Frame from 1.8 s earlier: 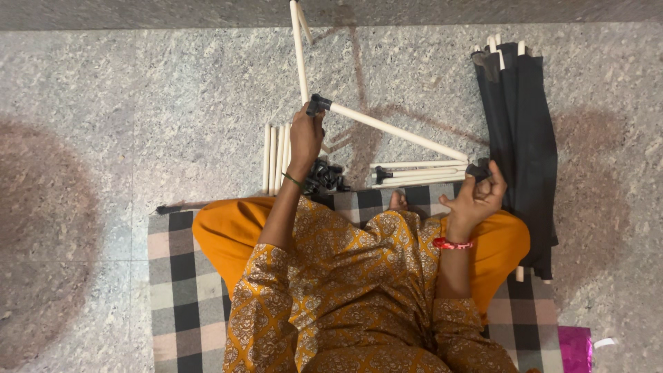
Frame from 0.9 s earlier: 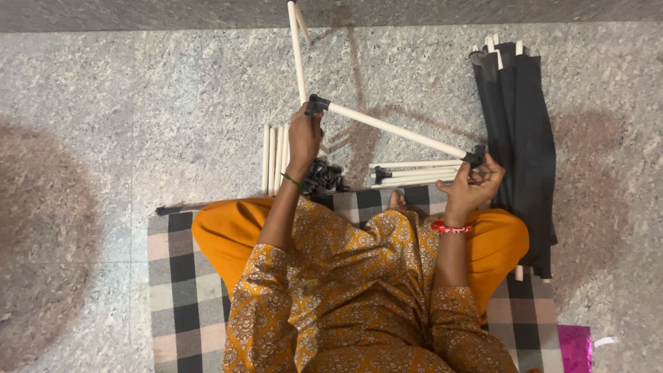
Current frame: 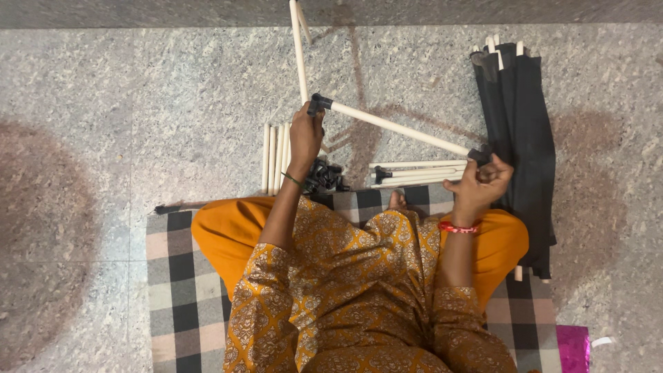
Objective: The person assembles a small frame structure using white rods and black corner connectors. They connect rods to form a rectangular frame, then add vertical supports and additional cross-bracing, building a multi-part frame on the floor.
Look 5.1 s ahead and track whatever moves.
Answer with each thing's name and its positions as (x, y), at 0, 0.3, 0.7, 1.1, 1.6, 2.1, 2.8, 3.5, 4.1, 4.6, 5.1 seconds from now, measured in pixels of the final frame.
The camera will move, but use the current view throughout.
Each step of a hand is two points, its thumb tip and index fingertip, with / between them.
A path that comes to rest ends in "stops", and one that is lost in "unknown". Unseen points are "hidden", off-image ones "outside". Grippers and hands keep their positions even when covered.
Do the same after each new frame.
black corner connector: (481, 156) (493, 148) (487, 150) (484, 148) (485, 154) (489, 155) (490, 155) (487, 159) (498, 154) (506, 160) (452, 128)
right hand: (471, 161)/(490, 154) (483, 153)/(502, 141) (486, 155)/(502, 138) (482, 155)/(506, 139) (478, 161)/(496, 147) (484, 158)/(514, 146) (485, 161)/(530, 151) (491, 161)/(512, 149) (490, 156)/(509, 144) (496, 160)/(511, 151) (491, 152)/(490, 150)

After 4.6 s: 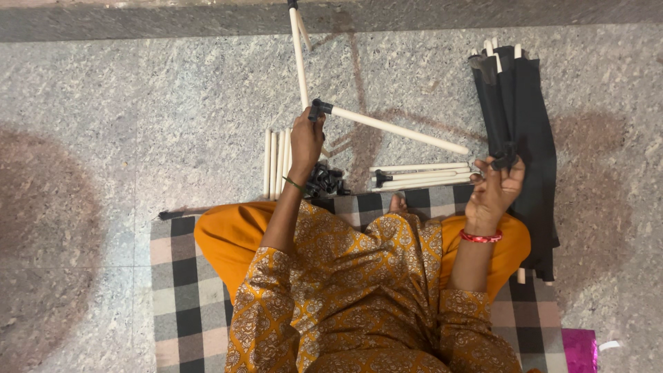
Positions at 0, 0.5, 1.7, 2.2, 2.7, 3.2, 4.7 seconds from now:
U-shaped white rod frame with two connectors: (299, 62) (300, 64) (301, 57) (298, 58) (301, 64) (300, 58) (283, 52)
L-shaped white rod piece with connector: (397, 130) (397, 130) (399, 97) (374, 64) (369, 78) (426, 137) (426, 133)
black corner connector: (503, 162) (450, 131) (441, 118) (410, 117) (371, 115) (433, 156) (438, 156)
left hand: (321, 118)/(320, 115) (321, 117)/(320, 114) (326, 116)/(322, 113) (329, 115)/(320, 112) (328, 113)/(298, 94) (307, 104)/(315, 109) (284, 93)/(296, 96)
right hand: (493, 161)/(509, 153) (489, 154)/(489, 152) (434, 123)/(436, 112) (377, 122)/(375, 115) (359, 111)/(363, 108) (422, 150)/(424, 148) (426, 148)/(428, 143)

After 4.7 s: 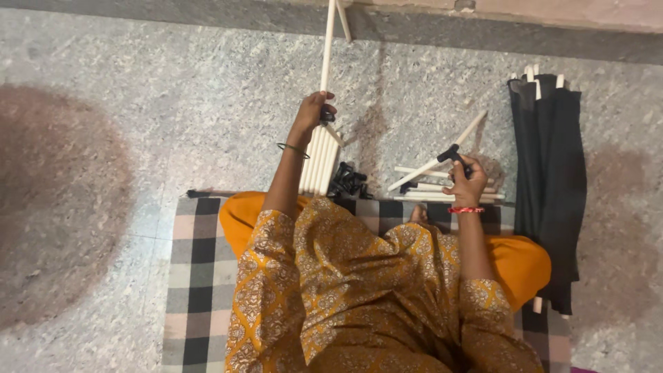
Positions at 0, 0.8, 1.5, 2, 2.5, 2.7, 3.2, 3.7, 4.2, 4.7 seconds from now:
U-shaped white rod frame with two connectors: (327, 52) (345, 57) (346, 61) (348, 62) (348, 63) (348, 63) (349, 60) (350, 58) (349, 55) (344, 51)
L-shaped white rod piece with connector: (456, 147) (456, 133) (464, 129) (465, 133) (464, 133) (463, 133) (458, 128) (474, 123) (473, 105) (473, 110)
black corner connector: (466, 170) (466, 148) (463, 176) hidden hidden hidden hidden (483, 158) (478, 158) (477, 163)
left hand: (322, 91)/(333, 96) (341, 95)/(346, 106) (343, 95)/(348, 106) (344, 96)/(349, 107) (345, 96)/(350, 106) (346, 95)/(350, 106) (346, 95)/(350, 106) (347, 94)/(345, 85) (345, 100)/(340, 80) (343, 86)/(341, 74)
right hand: (454, 161)/(456, 157) (455, 138)/(457, 139) (468, 160)/(470, 153) (462, 166)/(466, 169) (459, 181)/(470, 163) (458, 179)/(468, 162) (445, 174)/(455, 169) (473, 153)/(481, 141) (469, 150)/(475, 138) (468, 155)/(475, 143)

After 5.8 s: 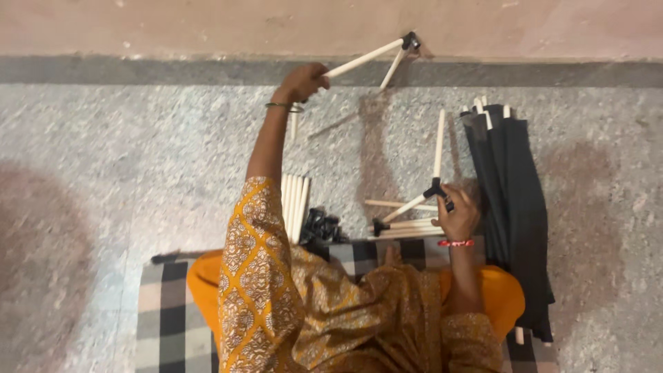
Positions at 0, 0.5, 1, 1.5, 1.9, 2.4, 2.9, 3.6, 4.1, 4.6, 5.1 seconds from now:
U-shaped white rod frame with two connectors: (357, 62) (348, 35) (353, 48) (351, 105) (334, 124) (343, 122) (371, 123) (296, 121) (264, 155) stops
L-shaped white rod piece with connector: (438, 155) (432, 144) (435, 140) (434, 141) (438, 144) (433, 136) (394, 150) (413, 157) (434, 158) (468, 162) (485, 154)
black corner connector: (449, 204) (446, 199) (451, 196) (448, 198) (451, 202) (441, 212) (435, 220) (426, 233) (439, 233) (455, 228) (475, 234)
left hand: (326, 79)/(327, 75) (303, 39)/(300, 39) (310, 64)/(303, 60) (327, 146)/(329, 142) (323, 161)/(323, 157) (349, 167)/(349, 154) (397, 188)/(383, 179) (299, 167)/(295, 150) (273, 187)/(275, 181) (296, 186)/(289, 175) (375, 215)/(377, 208)
right hand: (438, 195)/(443, 184) (435, 191)/(440, 177) (439, 188)/(445, 176) (437, 192)/(442, 180) (438, 194)/(444, 182) (429, 199)/(433, 191) (393, 232)/(396, 225) (409, 228)/(418, 218) (426, 224)/(432, 214) (443, 217)/(452, 210) (466, 221)/(474, 217)

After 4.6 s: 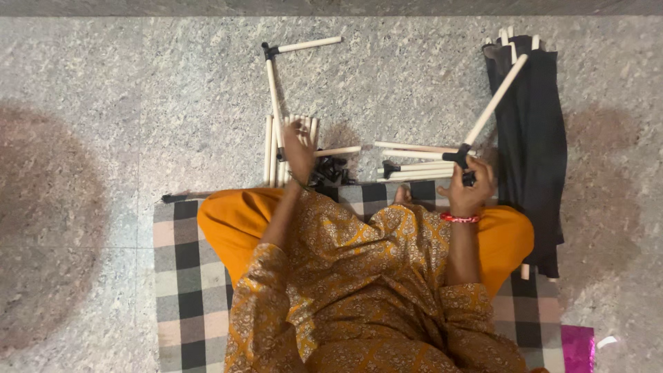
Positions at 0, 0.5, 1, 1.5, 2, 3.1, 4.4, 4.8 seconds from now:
L-shaped white rod piece with connector: (491, 106) (511, 97) (516, 98) (419, 109) (395, 118) (401, 95) (406, 114) (406, 119)
black corner connector: (468, 177) (489, 184) (499, 187) (456, 191) (452, 194) (442, 184) (462, 180) (459, 184)
black corner connector: (390, 169) (387, 166) (373, 103) (354, 54) (351, 43) outside (343, 46) (344, 48)
short white rod: (427, 167) (426, 165) (399, 99) (367, 94) (338, 90) hidden hidden hidden
left hand: (304, 131)/(297, 120) (385, 165)/(388, 158) (377, 99)/(378, 90) (357, 54)/(356, 49) (353, 37)/(354, 37) outside (364, 52)/(356, 41) (372, 55)/(356, 43)
right hand: (457, 166)/(468, 158) (481, 170)/(490, 166) (489, 173)/(499, 167) (440, 184)/(446, 174) (435, 189)/(439, 181) (432, 182)/(437, 168) (450, 173)/(458, 162) (447, 178)/(454, 166)

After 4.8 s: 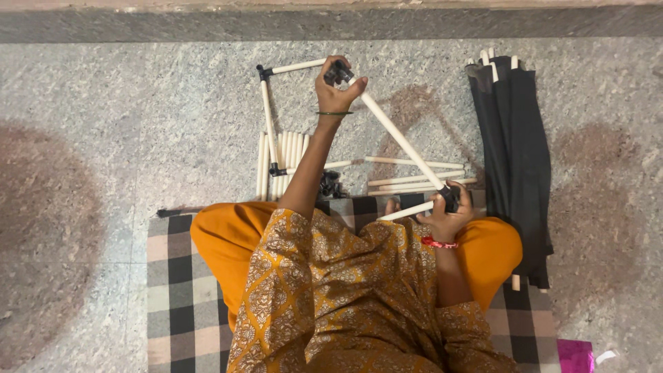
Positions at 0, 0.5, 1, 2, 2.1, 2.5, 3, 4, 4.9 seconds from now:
L-shaped white rod piece with connector: (399, 138) (403, 123) (425, 102) (385, 81) (381, 83) (403, 106) (411, 109) (415, 110) (411, 105)
black corner connector: (339, 73) (361, 61) (416, 18) (394, 26) (391, 27) (382, 31) (402, 31) (406, 30) (411, 21)
short white rod: hidden (356, 93) (411, 46) (343, 30) (345, 29) (374, 70) (382, 84) stops
left hand: (365, 79)/(349, 68) (401, 114)/(395, 105) (429, 127)/(437, 128) (389, 92)/(400, 99) (377, 96)/(394, 109) (400, 111)/(419, 121) (411, 110)/(418, 129) (417, 109)/(418, 129) (415, 105)/(417, 125)
right hand: (441, 194)/(447, 182) (429, 186)/(444, 174) (408, 191)/(411, 188) (386, 181)/(383, 168) (394, 177)/(396, 163) (409, 230)/(406, 202) (394, 197)/(402, 204) (408, 197)/(416, 200) (412, 191)/(431, 188)

